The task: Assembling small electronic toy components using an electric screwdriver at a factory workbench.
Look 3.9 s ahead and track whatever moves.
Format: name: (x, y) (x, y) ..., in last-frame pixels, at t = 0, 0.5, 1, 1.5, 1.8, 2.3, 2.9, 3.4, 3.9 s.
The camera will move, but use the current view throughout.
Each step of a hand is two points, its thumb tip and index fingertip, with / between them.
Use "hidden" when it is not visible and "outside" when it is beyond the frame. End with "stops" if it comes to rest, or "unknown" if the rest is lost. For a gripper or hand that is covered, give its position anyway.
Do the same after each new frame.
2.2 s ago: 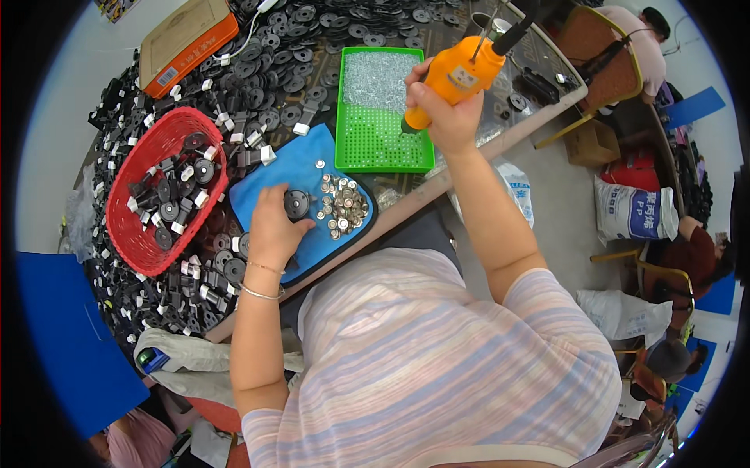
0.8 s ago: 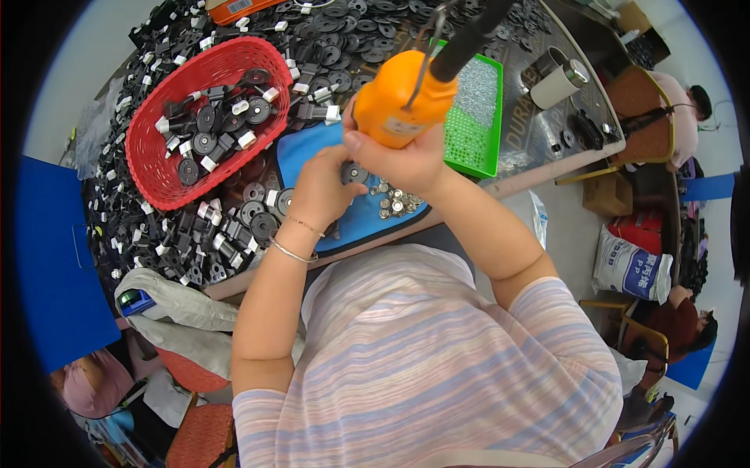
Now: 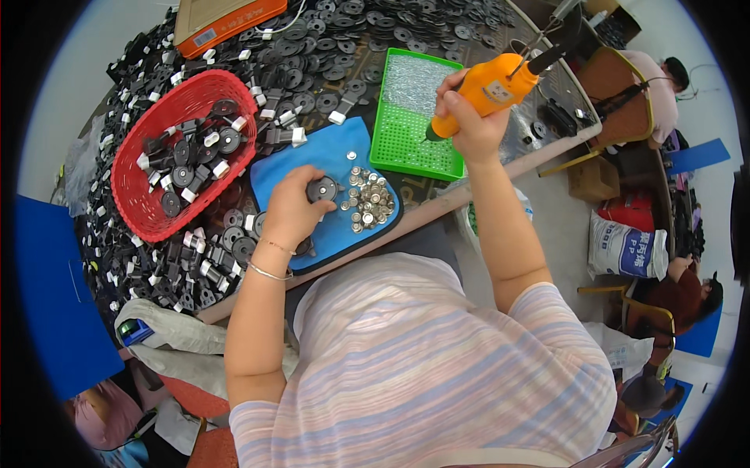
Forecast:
orange electric screwdriver: (490, 89) (487, 94) (483, 92) (388, 112) (339, 115) (357, 95) (499, 100) (491, 96) (403, 121)
right hand: (443, 96)/(452, 79) (443, 102)/(452, 84) (442, 99)/(449, 85) (329, 146)/(336, 116) (291, 160)/(293, 131) (304, 152)/(303, 112) (454, 104)/(463, 87) (447, 103)/(456, 88) (340, 155)/(347, 125)

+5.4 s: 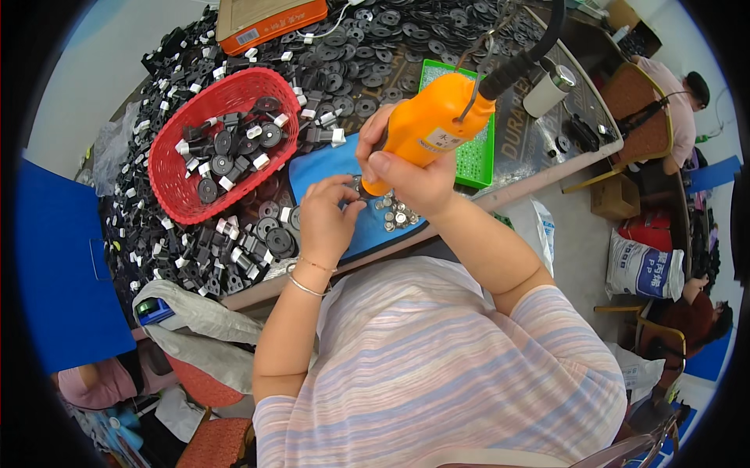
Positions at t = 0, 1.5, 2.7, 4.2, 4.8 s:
orange electric screwdriver: (431, 124) (403, 101) (537, 117) (401, 142) (430, 122)
black round toy gearbox assembly: (355, 192) (361, 191) (233, 169) stops
black round toy gearbox assembly: (339, 241) (339, 241) (360, 217) (371, 213) (371, 212)
left hand: (359, 207)/(353, 200) (365, 205)/(363, 171) (364, 238)/(353, 210) (383, 226)/(367, 200) (383, 225)/(365, 199)
right hand: (368, 158)/(373, 132) (342, 160)/(344, 117) (499, 116)/(508, 101) (353, 184)/(354, 155) (375, 161)/(378, 132)

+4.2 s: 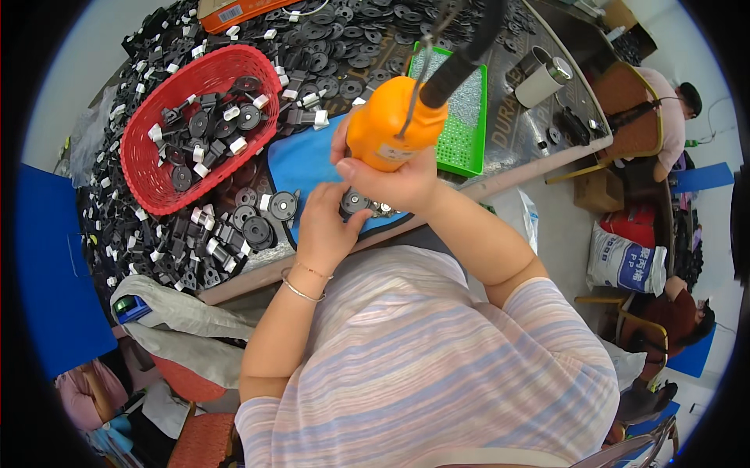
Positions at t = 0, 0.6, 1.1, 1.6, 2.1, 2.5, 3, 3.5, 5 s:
orange electric screwdriver: (393, 126) (427, 105) (499, 86) (500, 92) (505, 113) (415, 133) (428, 127) (511, 97) (389, 139)
right hand: (337, 171)/(340, 139) (363, 147)/(367, 114) (455, 92)/(464, 76) (454, 97)/(464, 82) (440, 132)/(443, 104) (352, 179)/(356, 150) (363, 189)/(361, 148) (465, 102)/(473, 86) (330, 190)/(331, 156)

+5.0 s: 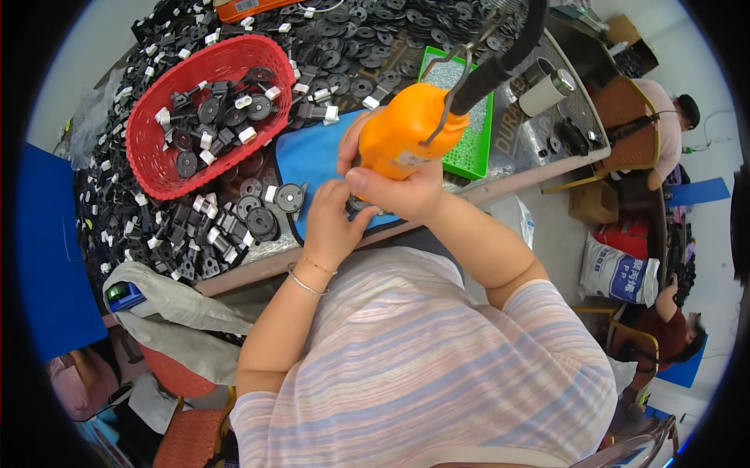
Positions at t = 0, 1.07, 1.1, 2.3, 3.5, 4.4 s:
orange electric screwdriver: (408, 133) (538, 121) (538, 121) (519, 98) (440, 124) (514, 90)
black round toy gearbox assembly: (357, 204) (217, 77) stops
black round toy gearbox assembly: (289, 198) (289, 198) (289, 198) (356, 199) stops
left hand: (374, 210)/(359, 189) (264, 148)/(232, 104) (272, 168)/(247, 125) (362, 224)/(347, 171) (368, 216)/(350, 186) (370, 215)/(350, 186)
right hand: (347, 179)/(351, 146) (512, 129)/(509, 104) (513, 130)/(510, 104) (481, 95)/(492, 81) (378, 157)/(385, 126) (466, 92)/(478, 75)

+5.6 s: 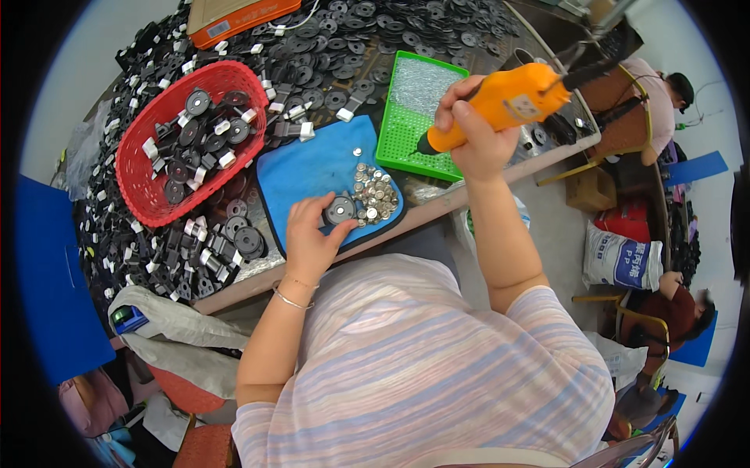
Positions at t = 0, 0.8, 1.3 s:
orange electric screwdriver: (504, 102) (357, 152) (483, 92)
right hand: (450, 109)/(456, 92) (307, 202)/(309, 173) (429, 109)/(437, 86)

